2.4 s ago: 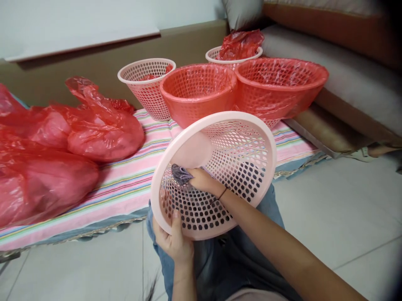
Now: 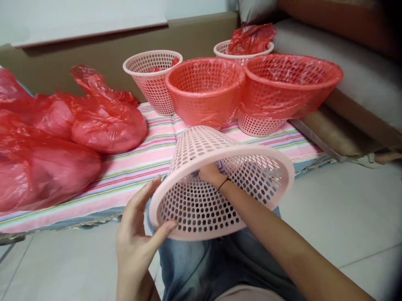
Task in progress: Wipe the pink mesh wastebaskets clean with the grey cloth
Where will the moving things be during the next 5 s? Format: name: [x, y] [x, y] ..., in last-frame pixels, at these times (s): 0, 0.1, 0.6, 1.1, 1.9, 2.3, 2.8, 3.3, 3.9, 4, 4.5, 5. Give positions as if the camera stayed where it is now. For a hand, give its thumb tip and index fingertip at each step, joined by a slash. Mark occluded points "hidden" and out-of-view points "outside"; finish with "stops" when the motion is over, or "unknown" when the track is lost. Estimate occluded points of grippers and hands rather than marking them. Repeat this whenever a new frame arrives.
pink mesh wastebasket: [217, 186] [217, 184] [223, 176] [226, 171] [222, 167] [223, 167] [204, 173] [204, 174] [206, 174] [207, 175] [209, 172] [209, 172]
grey cloth with purple trim: [203, 169] [202, 167] [202, 166] [211, 184] [228, 252] [233, 265] [209, 170] [193, 160] stops
left hand: [176, 216]/[151, 183] [175, 222]/[146, 195] [172, 206]/[163, 199] [177, 202]/[168, 192] [169, 199]/[164, 190] [168, 196]/[162, 186] [164, 192]/[158, 179] [167, 183]/[165, 165] [170, 201]/[152, 186] [172, 205]/[152, 194] [178, 207]/[159, 199] [172, 206]/[160, 194]

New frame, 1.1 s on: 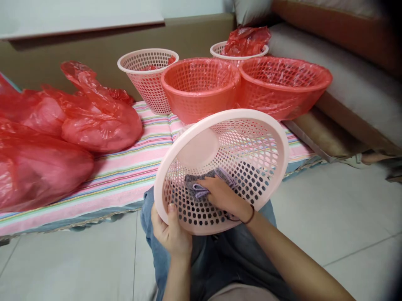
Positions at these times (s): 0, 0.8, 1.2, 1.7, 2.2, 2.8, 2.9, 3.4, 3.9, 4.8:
pink mesh wastebasket: [220, 171] [217, 167] [218, 167] [198, 172] [197, 173] [201, 174] [202, 175] [204, 172] [204, 172] [207, 167]
grey cloth with purple trim: [206, 184] [221, 251] [225, 264] [204, 170] [189, 160] [190, 162] [190, 162] [191, 160] [191, 162] [208, 235]
left hand: [170, 202]/[162, 191] [163, 199]/[157, 190] [161, 195]/[156, 185] [157, 192]/[151, 178] [161, 182]/[159, 164] [164, 201]/[145, 186] [166, 205]/[146, 194] [173, 207]/[153, 199] [166, 206]/[154, 194] [164, 204]/[151, 196]
right hand: [209, 192]/[191, 184] [242, 273]/[195, 256] [241, 276]/[197, 270] [213, 175]/[189, 166] [184, 167]/[175, 164] [187, 171]/[179, 165] [187, 171]/[179, 164] [183, 173]/[180, 162] [179, 172]/[181, 165] [211, 259]/[199, 220]

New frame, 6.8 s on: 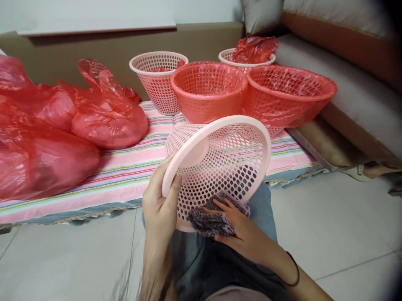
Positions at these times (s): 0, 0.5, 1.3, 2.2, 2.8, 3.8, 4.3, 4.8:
pink mesh wastebasket: [215, 171] [214, 169] [208, 180] [198, 170] [195, 169] [194, 170] [195, 169] [197, 173]
grey cloth with purple trim: [215, 216] [246, 217] [189, 153] [176, 157] [175, 161] [177, 157] stops
left hand: [180, 174]/[179, 156] [178, 174]/[174, 157] [158, 177]/[151, 164] [149, 174]/[141, 162] [145, 172]/[136, 160] [138, 178]/[134, 168] [141, 175]/[137, 166] [141, 177]/[138, 167]
right hand: [209, 236]/[203, 209] [259, 212]/[236, 200] [182, 156]/[179, 145] [172, 164]/[166, 156] [173, 166]/[166, 162] [175, 161]/[171, 162] unknown

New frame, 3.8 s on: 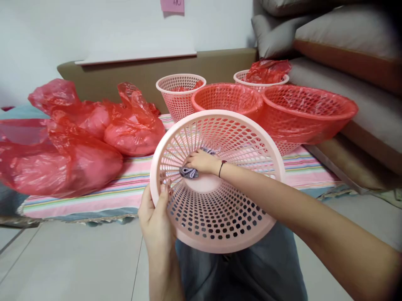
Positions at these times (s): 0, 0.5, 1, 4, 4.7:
pink mesh wastebasket: [216, 180] [217, 180] [219, 184] [222, 184] [224, 186]
grey cloth with purple trim: [193, 166] [195, 166] [196, 166] hidden [200, 175]
left hand: [167, 183]/[162, 175] [170, 181]/[164, 172] [170, 183]/[165, 174] [173, 194]/[166, 182] [175, 197]/[169, 187]

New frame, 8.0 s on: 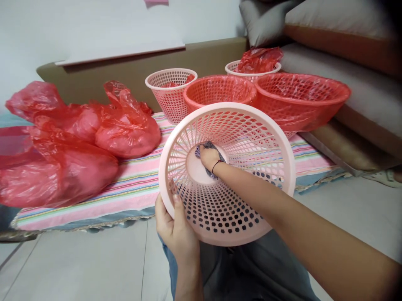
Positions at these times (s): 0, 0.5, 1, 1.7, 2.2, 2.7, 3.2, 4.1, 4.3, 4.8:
pink mesh wastebasket: [226, 173] [224, 170] [231, 173] [195, 146] [187, 145] [187, 145] [187, 145] [187, 145] [187, 145] [201, 167]
grey cloth with purple trim: hidden hidden hidden [282, 191] [271, 216] [238, 247] [232, 243] [273, 206] [281, 199] [271, 185]
left hand: [177, 194]/[168, 184] [177, 183]/[169, 174] [181, 187]/[173, 177] [169, 170]/[150, 160] [250, 227]/[242, 196] [233, 243]/[224, 211] [208, 225]/[230, 217] [205, 214]/[192, 198] [216, 183]/[211, 170] [218, 224]/[226, 214]

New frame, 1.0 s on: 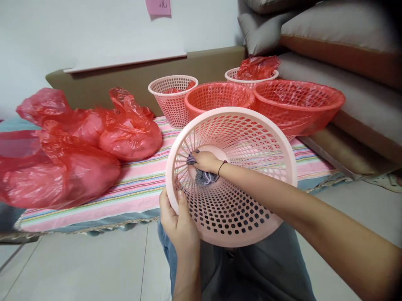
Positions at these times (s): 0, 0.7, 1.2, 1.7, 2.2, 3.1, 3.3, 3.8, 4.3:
pink mesh wastebasket: [230, 176] [196, 150] [188, 149] [188, 149] [188, 149] [188, 149] [188, 149] [201, 170] [194, 171]
grey cloth with purple trim: hidden [278, 193] [267, 218] [236, 247] [230, 244] [272, 209] [279, 203] [268, 188] [267, 180]
left hand: [182, 189]/[174, 180] [170, 172]/[153, 163] [247, 228]/[239, 197] [231, 243]/[223, 213] [208, 227]/[229, 219] [205, 216]/[192, 200] [215, 186]/[210, 173] [217, 225]/[225, 216] [218, 226]/[221, 214]

